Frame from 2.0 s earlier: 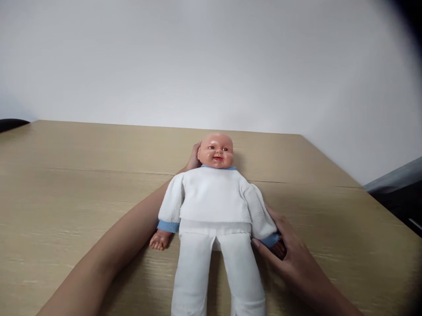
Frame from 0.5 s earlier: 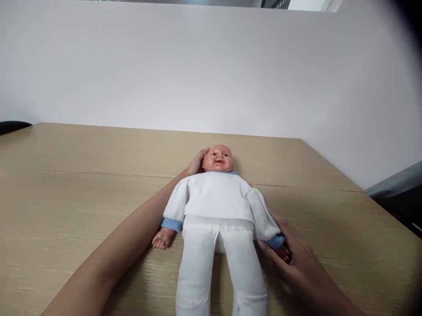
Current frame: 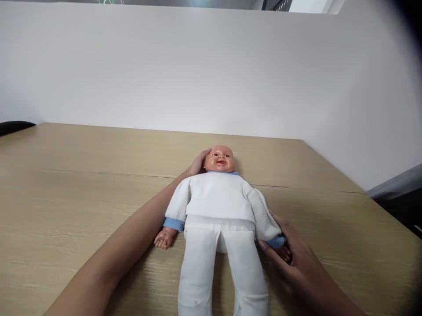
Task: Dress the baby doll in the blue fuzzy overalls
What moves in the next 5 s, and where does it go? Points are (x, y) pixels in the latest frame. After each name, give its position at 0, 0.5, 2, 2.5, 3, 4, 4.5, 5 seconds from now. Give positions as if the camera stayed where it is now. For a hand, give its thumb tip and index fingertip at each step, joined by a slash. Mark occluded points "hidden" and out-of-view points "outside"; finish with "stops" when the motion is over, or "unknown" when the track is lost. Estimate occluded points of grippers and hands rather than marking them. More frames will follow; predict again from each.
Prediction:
baby doll in white outfit: (220, 222) (220, 221) (223, 239) stops
blue fuzzy overalls: hidden hidden outside outside outside outside outside (232, 272)

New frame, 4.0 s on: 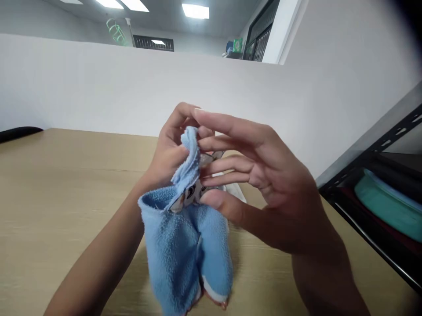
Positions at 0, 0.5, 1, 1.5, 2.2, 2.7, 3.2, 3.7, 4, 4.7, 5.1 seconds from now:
blue fuzzy overalls: (188, 233) (184, 222) (208, 219) (206, 213) (213, 197) (216, 202) (221, 209) (220, 198) (227, 227) (211, 253) (210, 243)
left hand: (215, 129)/(198, 122) (182, 104)/(182, 113) (187, 175)/(199, 159) (204, 171)/(207, 168) (211, 172)/(211, 172) (200, 179)/(201, 180) (198, 188)/(191, 189) (185, 214)/(191, 203) (202, 230)/(209, 222) (196, 253)/(192, 256) (191, 233)/(192, 218)
right hand: (198, 205)/(197, 127) (199, 200)/(192, 168) (221, 156)/(225, 165) (223, 192)/(213, 180) (213, 204)/(204, 188) (230, 217)/(210, 204) (225, 207)/(212, 206) (220, 186)/(202, 178) (248, 234)/(207, 210) (211, 250)/(209, 241) (211, 234)/(208, 223)

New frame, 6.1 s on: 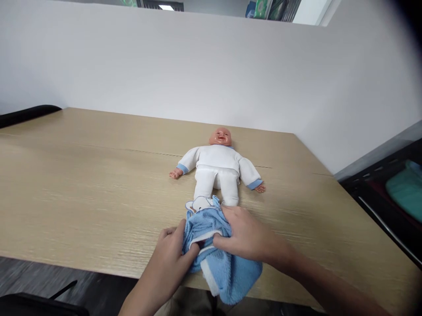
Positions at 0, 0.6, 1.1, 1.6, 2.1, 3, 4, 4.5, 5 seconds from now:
blue fuzzy overalls: (218, 246) (217, 244) (215, 219) (219, 213) (227, 213) (227, 222) (229, 215) (228, 215) (234, 212)
left hand: (197, 239)/(198, 232) (198, 237)/(199, 231) (193, 214)/(192, 210) (197, 209)/(196, 185) (224, 186)/(221, 172) (236, 215)/(242, 198) (229, 225)/(230, 221) (236, 219)/(246, 220) (236, 220)/(231, 215)
right hand: (217, 236)/(216, 230) (219, 241)/(212, 220) (216, 223)/(218, 220) (229, 209)/(224, 185) (241, 199)/(237, 187) (239, 217)/(244, 216) (254, 208)/(249, 214) (249, 232)/(240, 227) (259, 203)/(248, 204)

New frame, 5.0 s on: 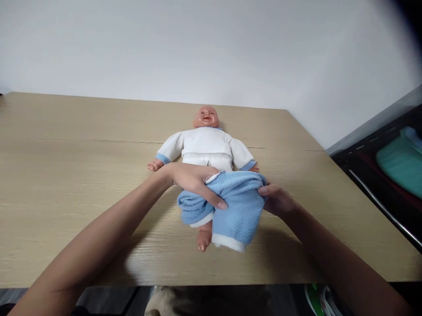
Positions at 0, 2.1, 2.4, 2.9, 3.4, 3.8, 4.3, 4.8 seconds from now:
blue fuzzy overalls: (224, 204) (224, 196) (222, 193) (226, 223) (225, 225) (227, 223) (223, 213) (217, 203)
left hand: (226, 214)/(220, 207) (213, 223)/(217, 209) (219, 215)/(221, 203) (223, 219)/(227, 208) (219, 221)/(228, 202) (221, 225)/(232, 200) (210, 227)/(226, 197) (206, 216)/(211, 202)
right hand: (252, 190)/(239, 191) (238, 204)/(228, 190) (238, 193)/(237, 188) (233, 237)/(234, 213) (242, 239)/(243, 231) (242, 228)/(239, 213) (235, 228)/(245, 204) (238, 214)/(234, 204)

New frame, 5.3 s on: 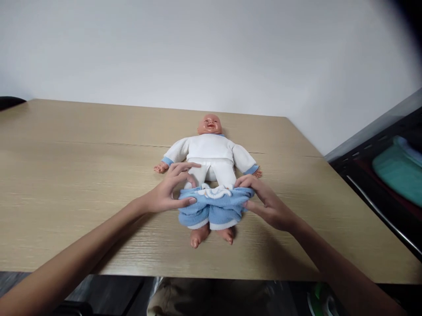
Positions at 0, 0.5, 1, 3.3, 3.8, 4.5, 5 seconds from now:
blue fuzzy overalls: (214, 205) (211, 196) (206, 199) (209, 187) stops
left hand: (196, 200)/(195, 190) (194, 180)/(189, 180) (184, 168)/(180, 176) (188, 163)/(191, 169) (188, 167)/(191, 173) (180, 161)/(181, 164) (190, 150)/(187, 156)
right hand: (241, 200)/(239, 195) (229, 176)/(227, 177) (231, 181)/(235, 183) unknown

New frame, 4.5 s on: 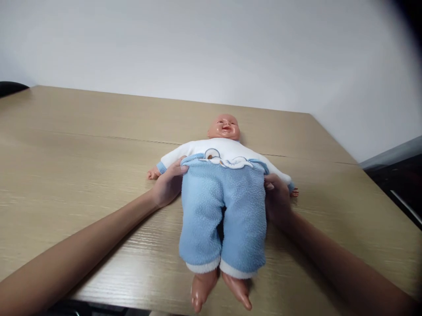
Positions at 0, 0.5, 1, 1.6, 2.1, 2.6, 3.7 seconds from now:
blue fuzzy overalls: (224, 205) (223, 205) (220, 197) (220, 195) (222, 197) (222, 197) (220, 202)
left hand: (189, 167)/(190, 169) (203, 154)/(198, 160) (198, 161)/(193, 168) (198, 153)/(197, 156) (197, 158)/(196, 162) (195, 153)/(191, 163) (193, 155)/(190, 161)
right hand: (260, 177)/(263, 181) (252, 164)/(254, 168) (250, 170)/(256, 182) (256, 164)/(247, 163) (254, 165)/(248, 164) (252, 161)/(253, 169) (186, 155)/(176, 152)

